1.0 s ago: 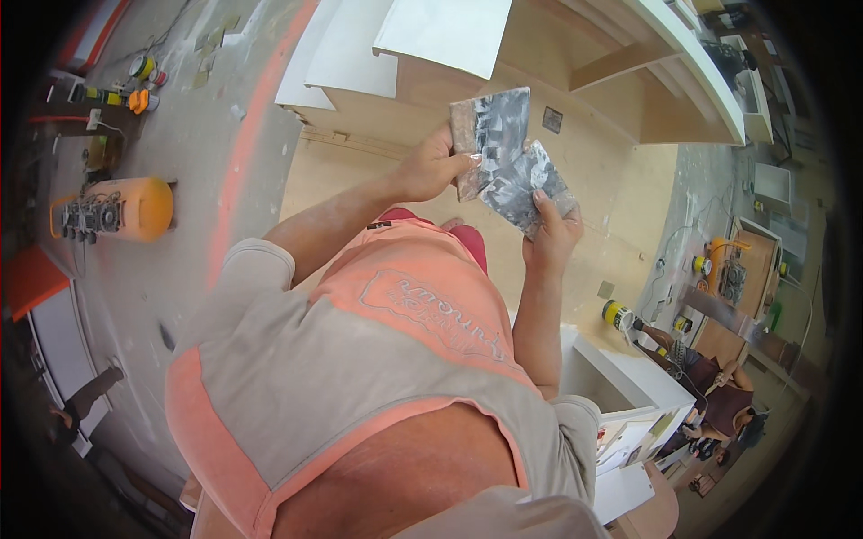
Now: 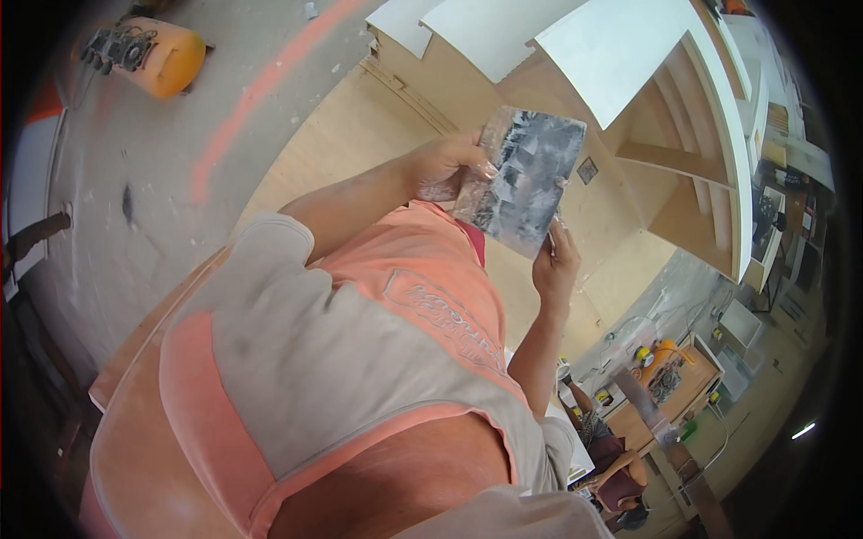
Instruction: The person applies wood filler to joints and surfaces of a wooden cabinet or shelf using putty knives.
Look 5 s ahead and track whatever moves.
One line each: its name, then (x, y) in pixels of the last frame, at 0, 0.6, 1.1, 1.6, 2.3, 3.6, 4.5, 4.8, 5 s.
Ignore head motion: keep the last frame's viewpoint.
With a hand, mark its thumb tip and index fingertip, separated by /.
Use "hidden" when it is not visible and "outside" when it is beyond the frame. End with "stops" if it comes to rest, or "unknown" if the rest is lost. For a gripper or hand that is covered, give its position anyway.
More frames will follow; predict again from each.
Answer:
wide metal putty scraper: (522, 181) (434, 152) (411, 145) (414, 146) (402, 144) (409, 103) (392, 133) (379, 134) (356, 140)
small metal putty scraper: (554, 232) (534, 188) (522, 164) (523, 171) (549, 211) (448, 217) (381, 174) (385, 167) (385, 167)
left hand: (490, 167)/(520, 145) (401, 153)/(425, 126) (397, 168)/(398, 136) (406, 169)/(402, 138) (392, 164)/(391, 144) (391, 105)/(405, 101) (376, 134)/(395, 136) (370, 129)/(383, 135) (354, 133)/(368, 142)
right hand: (550, 238)/(549, 217) (537, 192)/(540, 183) (533, 166)/(531, 156) (535, 164)/(531, 157) (559, 210)/(559, 206) (454, 224)/(458, 219) (397, 185)/(400, 182) (402, 175)/(406, 170) (401, 176)/(409, 170)

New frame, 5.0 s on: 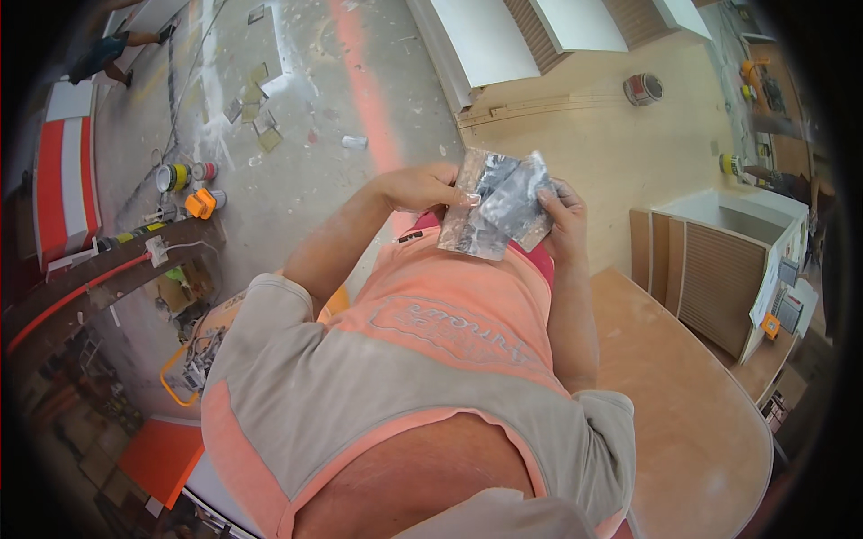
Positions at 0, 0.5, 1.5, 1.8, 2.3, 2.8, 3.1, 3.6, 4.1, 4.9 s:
wide metal putty scraper: (477, 206) (471, 156) (481, 189) (452, 146) (475, 131) (567, 112) (607, 93) (598, 3) outside outside
small metal putty scraper: (520, 199) (528, 163) (513, 201) (552, 171) (526, 183) (615, 170) (658, 152) (681, 58) (669, 43) (674, 43)
left hand: (472, 203)/(484, 196) (453, 173)/(471, 143) (470, 203)/(482, 188) (435, 160)/(448, 131) (447, 153)/(464, 119) (552, 123)/(554, 107) (601, 107)/(598, 90) (587, 9)/outside outside outside
right hand: (542, 192)/(539, 180) (542, 194)/(530, 177) (527, 200)/(529, 186) (556, 188)/(572, 165) (529, 190)/(543, 176) (622, 174)/(623, 160) (661, 160)/(665, 150) (681, 78)/(680, 57) (668, 58)/(669, 41) (672, 56)/(674, 43)

